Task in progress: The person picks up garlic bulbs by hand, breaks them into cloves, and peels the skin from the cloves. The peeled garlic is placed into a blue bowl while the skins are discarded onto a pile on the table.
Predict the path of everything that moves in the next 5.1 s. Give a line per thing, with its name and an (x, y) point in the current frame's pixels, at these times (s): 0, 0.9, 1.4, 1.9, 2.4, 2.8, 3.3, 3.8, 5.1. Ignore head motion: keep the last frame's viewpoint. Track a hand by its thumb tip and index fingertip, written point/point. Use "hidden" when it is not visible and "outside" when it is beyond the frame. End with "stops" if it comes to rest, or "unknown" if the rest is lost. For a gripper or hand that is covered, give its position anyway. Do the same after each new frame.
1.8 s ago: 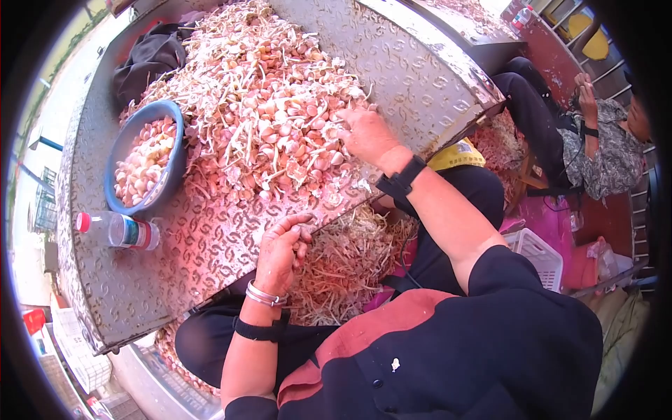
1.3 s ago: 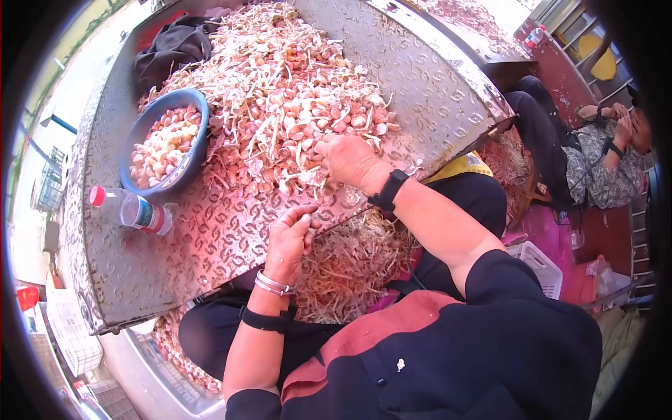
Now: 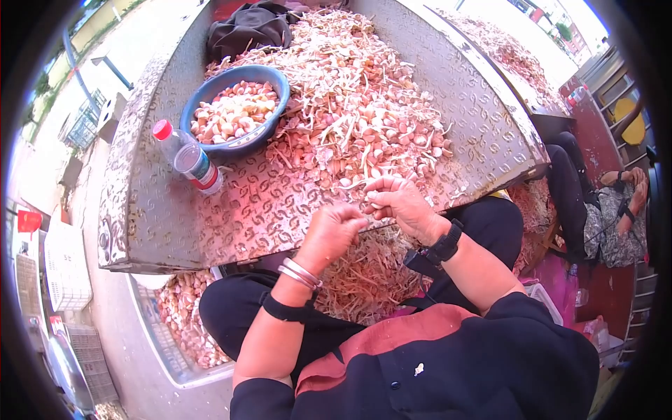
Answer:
left hand: (364, 222)/(363, 222) (359, 219)/(363, 223) (347, 209)/(353, 204) (351, 221)/(358, 220) (341, 204)/(348, 202) (344, 205)/(352, 201) (342, 200)/(347, 196) (350, 191)/(348, 188) (338, 191)/(344, 193)
right hand: (370, 191)/(367, 191) (358, 182)/(354, 178) (385, 214)/(381, 210) (379, 193)/(376, 183) (392, 162)/(388, 158) (385, 185)/(380, 179) (372, 192)/(369, 188) (355, 193)/(349, 180) (354, 196)/(348, 183)

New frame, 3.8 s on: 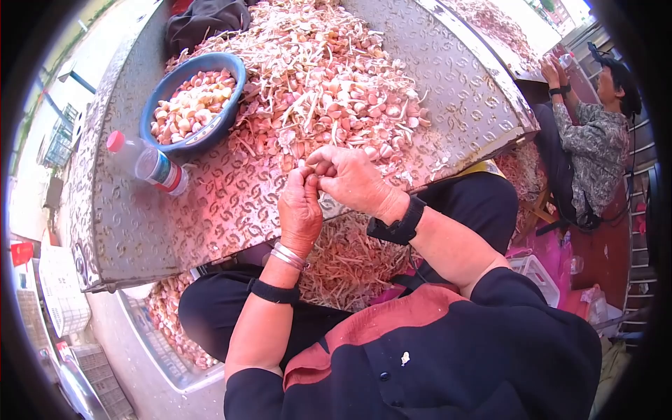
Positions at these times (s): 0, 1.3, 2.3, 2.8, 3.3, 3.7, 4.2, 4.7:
handful of garlic cloves: hidden (308, 199) (300, 200) (294, 200) (313, 206) (304, 207) (302, 208) (315, 209)
left hand: (315, 175)/(313, 173) (303, 176)/(310, 178) outside (287, 182)/(298, 179) (294, 177)/(315, 174) (291, 178)/(303, 182) (306, 185)/(306, 173) (318, 185)/(318, 183)
right hand: (320, 178)/(312, 163) (319, 180)/(312, 167) (322, 161)/(320, 158) (304, 168)/(301, 162) (322, 188)/(314, 175) (352, 180)/(352, 175) (375, 170)/(370, 163) (355, 167)/(351, 162)

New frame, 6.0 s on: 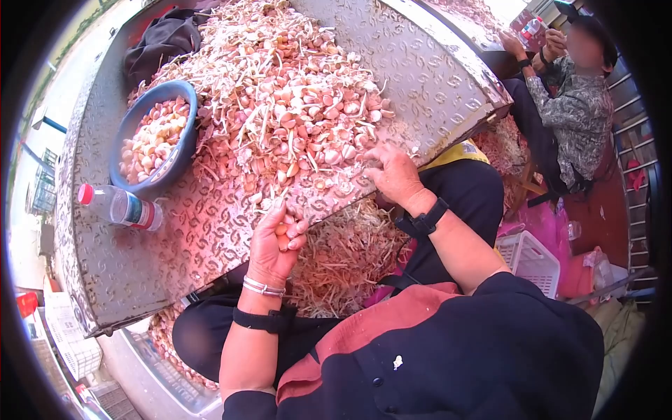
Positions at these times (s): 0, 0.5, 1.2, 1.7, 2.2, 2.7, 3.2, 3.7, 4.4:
handful of garlic cloves: (284, 234) (292, 234) (304, 237) (301, 237) (296, 237) (297, 238) (293, 239) hidden hidden
papery garlic clove: hidden hidden hidden hidden (339, 156) (308, 205) (303, 214) (301, 215) (302, 221)
left hand: (276, 204)/(287, 213) (283, 203)/(289, 217) (297, 209)/(314, 208) (294, 213)/(309, 211) (294, 210)/(299, 211) (303, 210)/(298, 206) (296, 213)/(294, 213) (305, 217)/(296, 213) (304, 218)/(297, 215)
right hand: (368, 170)/(366, 162) (360, 163)/(356, 158) (342, 188)/(342, 180) (319, 202)/(317, 193) (339, 160)/(335, 151) (310, 192)/(306, 198) (307, 206)/(298, 204) (307, 212)/(307, 210) (308, 222)/(312, 212)

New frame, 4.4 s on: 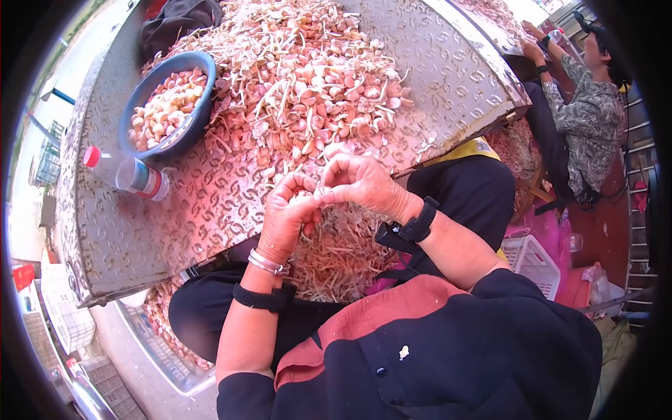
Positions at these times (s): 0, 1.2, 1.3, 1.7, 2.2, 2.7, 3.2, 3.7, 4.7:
handful of garlic cloves: hidden (299, 220) (304, 220) (306, 241) (312, 305) (302, 220) (295, 213) (193, 292) hidden
papery garlic clove: (317, 196) (316, 193) (321, 193) (335, 227) (375, 320) (313, 191) hidden hidden hidden
left hand: (320, 194)/(312, 190) (309, 191)/(306, 190) (310, 192)/(307, 190) (382, 391)/(378, 345) (359, 328)/(356, 282) (306, 190)/(301, 184) (282, 186)/(296, 182) (165, 279)/(168, 270) (151, 278)/(155, 276)
right hand: (324, 198)/(329, 188) (326, 183)/(315, 179) (331, 187)/(316, 179) (461, 366)/(454, 379) (416, 324)/(410, 324) (321, 184)/(316, 180) (295, 212)/(286, 192) (204, 308)/(164, 291) (339, 153)/(332, 147)

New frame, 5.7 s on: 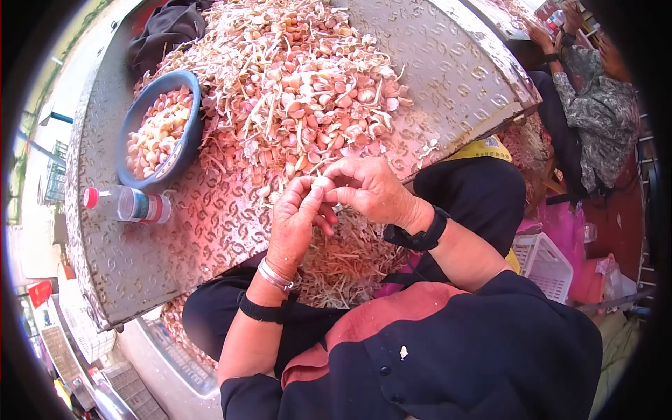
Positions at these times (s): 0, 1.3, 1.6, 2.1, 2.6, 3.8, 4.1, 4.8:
left hand: (320, 186)/(325, 184) (312, 191)/(313, 177) (322, 204)/(320, 189) (333, 231)/(333, 223) (312, 186)/(322, 188) (315, 195)/(314, 193) (283, 185)/(286, 180) (304, 200)/(309, 185)
right hand: (333, 196)/(326, 181) (364, 153)/(358, 143) (356, 185)/(349, 165) (355, 225)/(341, 206) (358, 153)/(355, 145) (321, 205)/(324, 198) (332, 270)/(328, 263) (360, 141)/(354, 134)

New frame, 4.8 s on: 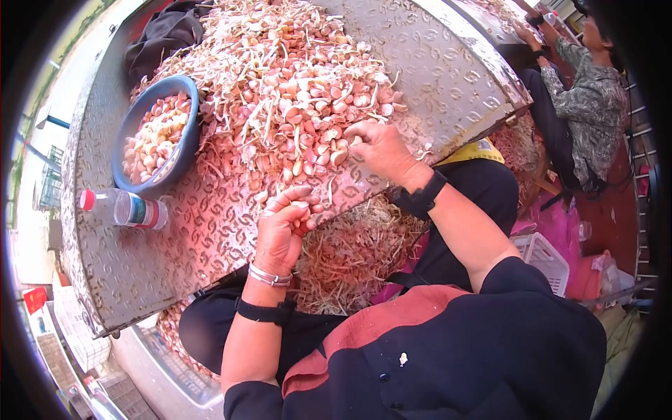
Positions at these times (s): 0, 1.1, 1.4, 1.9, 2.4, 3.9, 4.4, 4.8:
small garlic clove: (352, 141) (320, 201) (287, 186) hidden hidden hidden hidden hidden
yellowish garlic clove: hidden hidden hidden hidden (297, 198) hidden hidden (324, 254)
left hand: (303, 203)/(307, 189) (312, 203)/(312, 196) (269, 183)/(277, 184) (262, 177)/(267, 176) (292, 203)/(293, 193) outside outside (315, 254)/(333, 242)
right hand: (356, 146)/(351, 139) (320, 208)/(315, 197) (328, 199)/(321, 187) (326, 184)/(320, 172) (311, 200)/(310, 191) (314, 187)/(307, 180) (310, 185)/(310, 177) (329, 165)/(322, 164)

